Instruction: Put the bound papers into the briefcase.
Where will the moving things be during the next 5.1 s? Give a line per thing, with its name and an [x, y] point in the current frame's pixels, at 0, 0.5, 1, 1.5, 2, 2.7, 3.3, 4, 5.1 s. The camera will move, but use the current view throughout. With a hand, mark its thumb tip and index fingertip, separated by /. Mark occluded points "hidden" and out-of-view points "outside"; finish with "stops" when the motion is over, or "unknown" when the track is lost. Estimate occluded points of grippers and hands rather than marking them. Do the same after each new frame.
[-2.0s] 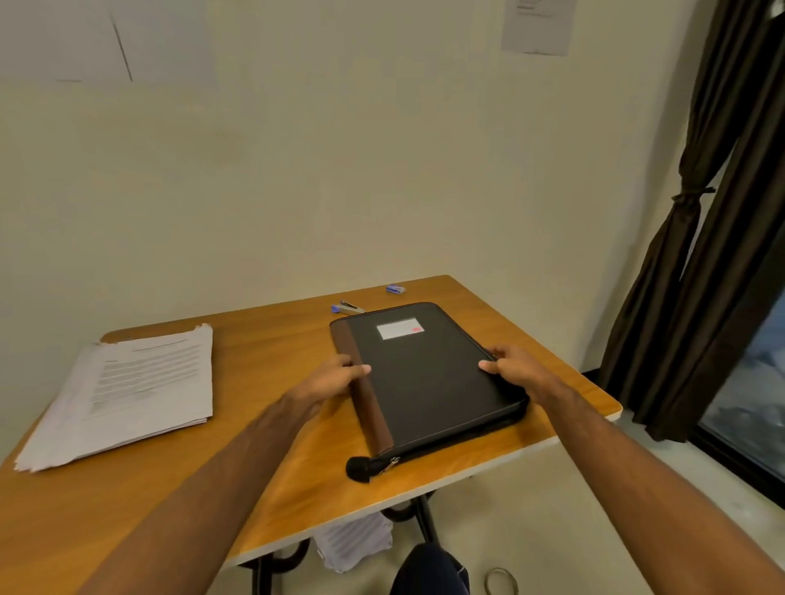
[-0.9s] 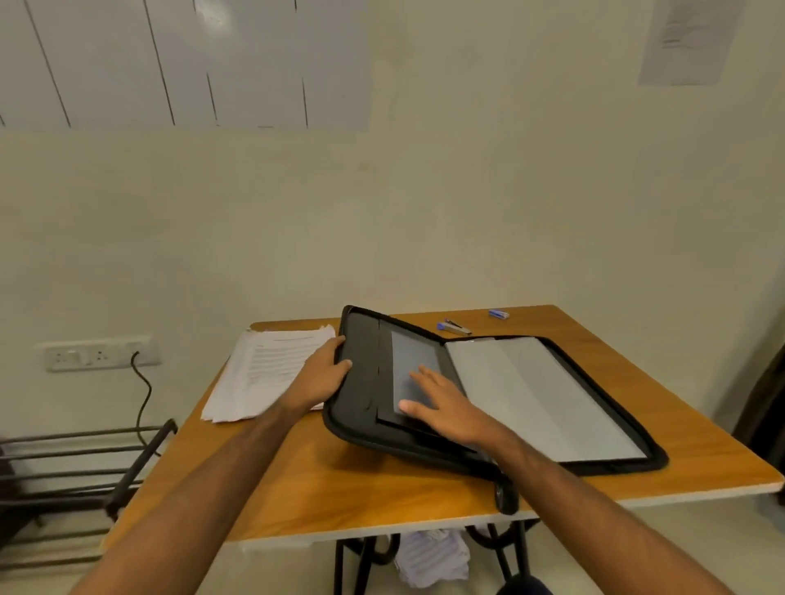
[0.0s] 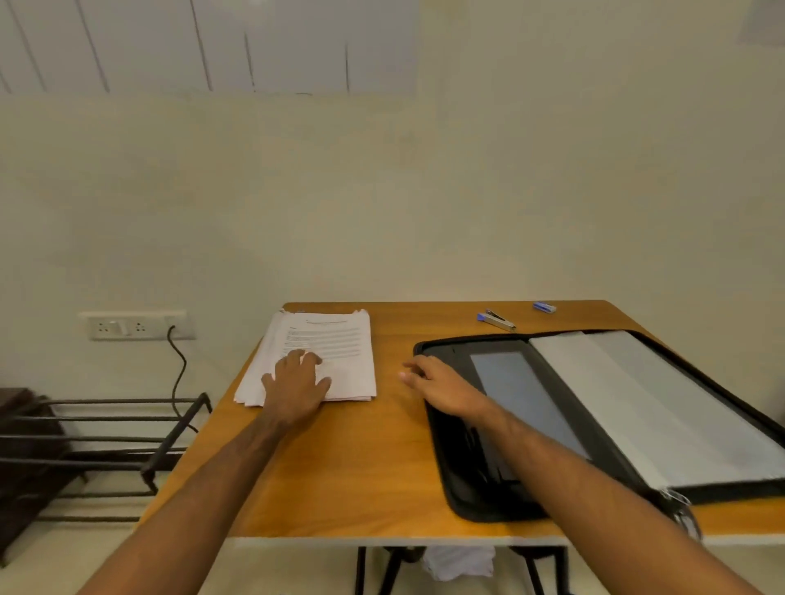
bound set of printed papers: [319, 353] [312, 352] [333, 321] [353, 354] [372, 401] [420, 390] [446, 387] [472, 392] [466, 403]
left hand: [328, 374]/[319, 360] [310, 381]/[306, 372] [291, 354]/[274, 347] [329, 370]/[327, 340] [342, 402]/[349, 369] [390, 390]/[392, 373] [430, 395]/[421, 370] [474, 404]/[480, 383] [445, 386]/[442, 354]
right hand: [399, 375]/[407, 365] [357, 362]/[361, 359] [393, 348]/[396, 338] [435, 366]/[443, 374] [471, 410]/[467, 368] [491, 396]/[481, 373] [497, 416]/[495, 404] [494, 380]/[493, 385] [498, 414]/[501, 402]

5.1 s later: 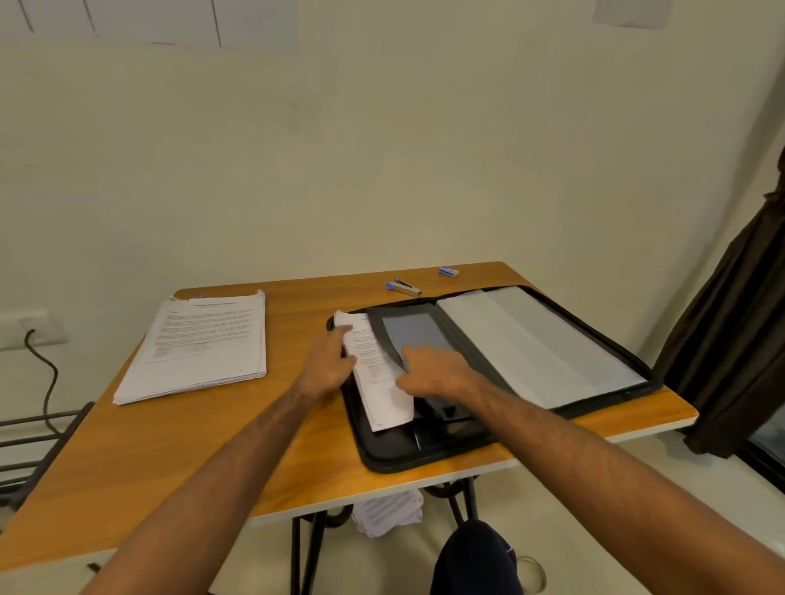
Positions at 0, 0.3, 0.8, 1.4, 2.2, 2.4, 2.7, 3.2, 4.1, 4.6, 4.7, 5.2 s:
bound set of printed papers: [201, 343] [201, 343] [201, 343] [198, 336] [262, 338] [276, 329] [298, 275] [295, 364] [334, 353] [340, 354] [345, 356] [372, 359]
left hand: [354, 357]/[350, 327] [357, 364]/[348, 343] [235, 357]/[226, 343] [189, 379]/[181, 363] [232, 351]/[228, 363] [262, 340]/[276, 360] [277, 296]/[289, 292] [252, 362]/[258, 345] [306, 347]/[311, 339] [309, 352]/[315, 340] [315, 354]/[319, 340] [364, 356]/[363, 338]
right hand: [402, 376]/[407, 364] [391, 356]/[394, 353] [301, 356]/[300, 345] [246, 351]/[245, 342] [285, 322]/[285, 292] [292, 297]/[281, 263] [359, 270]/[350, 245] [384, 360]/[401, 340] [399, 379]/[393, 343] [405, 420]/[396, 367] [404, 405]/[401, 366] [405, 364]/[406, 335]

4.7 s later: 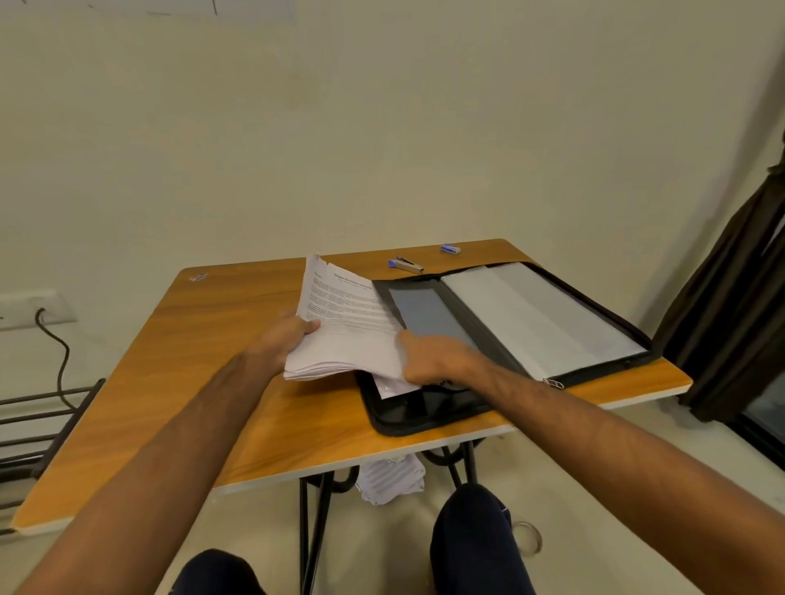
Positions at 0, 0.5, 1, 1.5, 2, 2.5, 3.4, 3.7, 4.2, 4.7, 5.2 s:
black zippered briefcase with brown spine: [487, 334] [487, 334] [487, 334] [487, 334] [487, 334] [487, 334] [463, 330] [398, 334] [410, 318] [406, 347] [405, 349]
bound set of printed papers: [348, 329] [375, 332] [387, 327] [381, 333] [381, 334] [377, 342] [352, 291] [337, 271] hidden hidden hidden
left hand: [319, 327]/[323, 315] [367, 330]/[366, 313] [384, 329]/[383, 316] [364, 321]/[366, 318] [366, 324]/[371, 313] [352, 326]/[349, 318] [330, 291]/[336, 309] [282, 205]/[292, 212] [400, 305]/[391, 275] [400, 339]/[396, 321] [359, 438]/[345, 439]
right hand: [406, 375]/[403, 338] [407, 336]/[408, 309] [406, 307]/[407, 309] [403, 310]/[405, 312] [399, 305]/[400, 306] [355, 335]/[363, 314] [312, 333]/[339, 286] [294, 230]/[287, 234] [448, 256]/[437, 253] [451, 326]/[467, 321] [367, 451]/[385, 448]

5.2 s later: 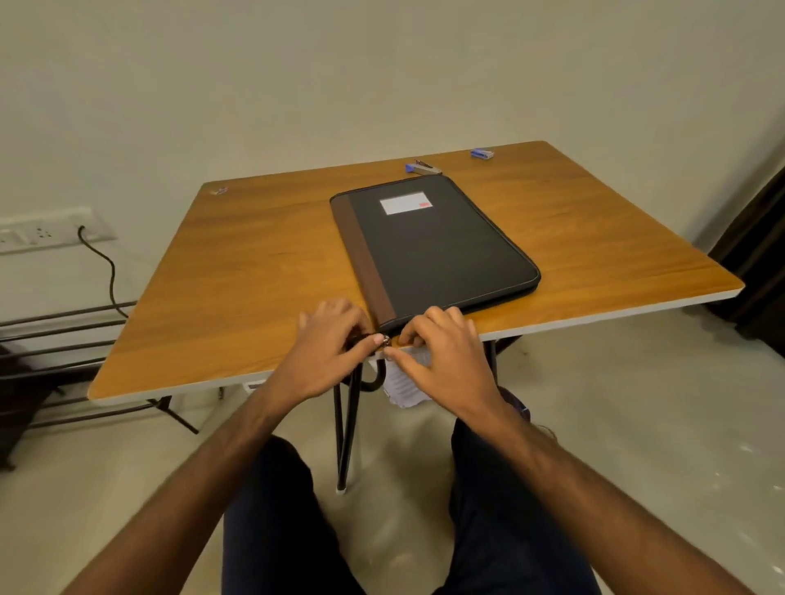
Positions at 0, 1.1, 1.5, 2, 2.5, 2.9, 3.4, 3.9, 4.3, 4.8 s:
black zippered briefcase with brown spine: [427, 249] [414, 249] [379, 270] [375, 271] [377, 272] [369, 278] [352, 282] [352, 283] [351, 276] [347, 284]
left hand: [380, 334]/[367, 337] [371, 280]/[364, 268] [443, 308]/[421, 264] [408, 302]/[402, 272] [383, 328]/[385, 281] [422, 313]/[427, 272] [458, 334]/[443, 300] [453, 339]/[435, 332] [413, 295]/[401, 293] [363, 278]/[354, 254]
right hand: [389, 347]/[407, 345] [504, 302]/[508, 304] [368, 371]/[379, 376] [448, 295]/[458, 298] [444, 308]/[453, 308] [504, 280]/[515, 281] [477, 334]/[483, 332] [478, 235]/[486, 237] [471, 283]/[471, 279] [452, 328]/[448, 346]

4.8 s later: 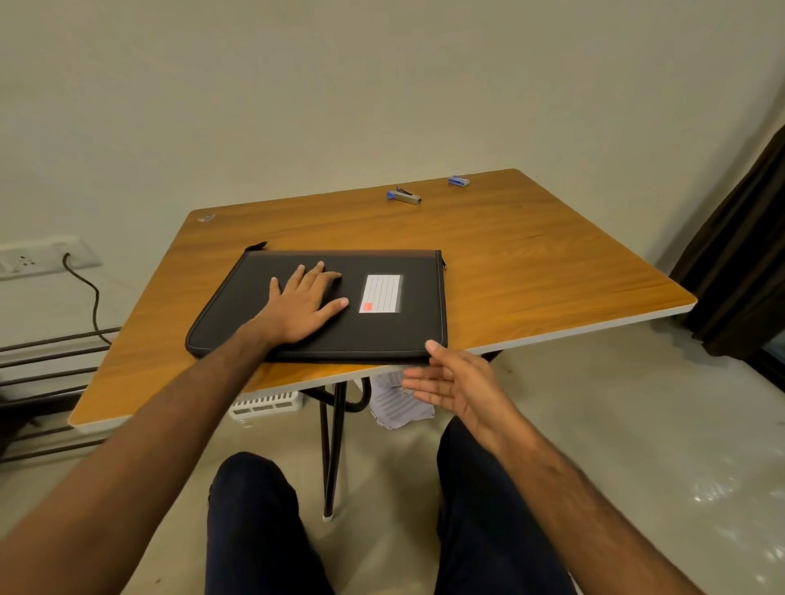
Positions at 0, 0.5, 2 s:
black zippered briefcase with brown spine: [329, 304] [362, 347] [377, 270]
left hand: [345, 299]/[336, 276] [363, 304]/[338, 294] [324, 230]/[298, 210]
right hand: [428, 344]/[426, 361] [397, 377]/[396, 364] [392, 231]/[412, 201]

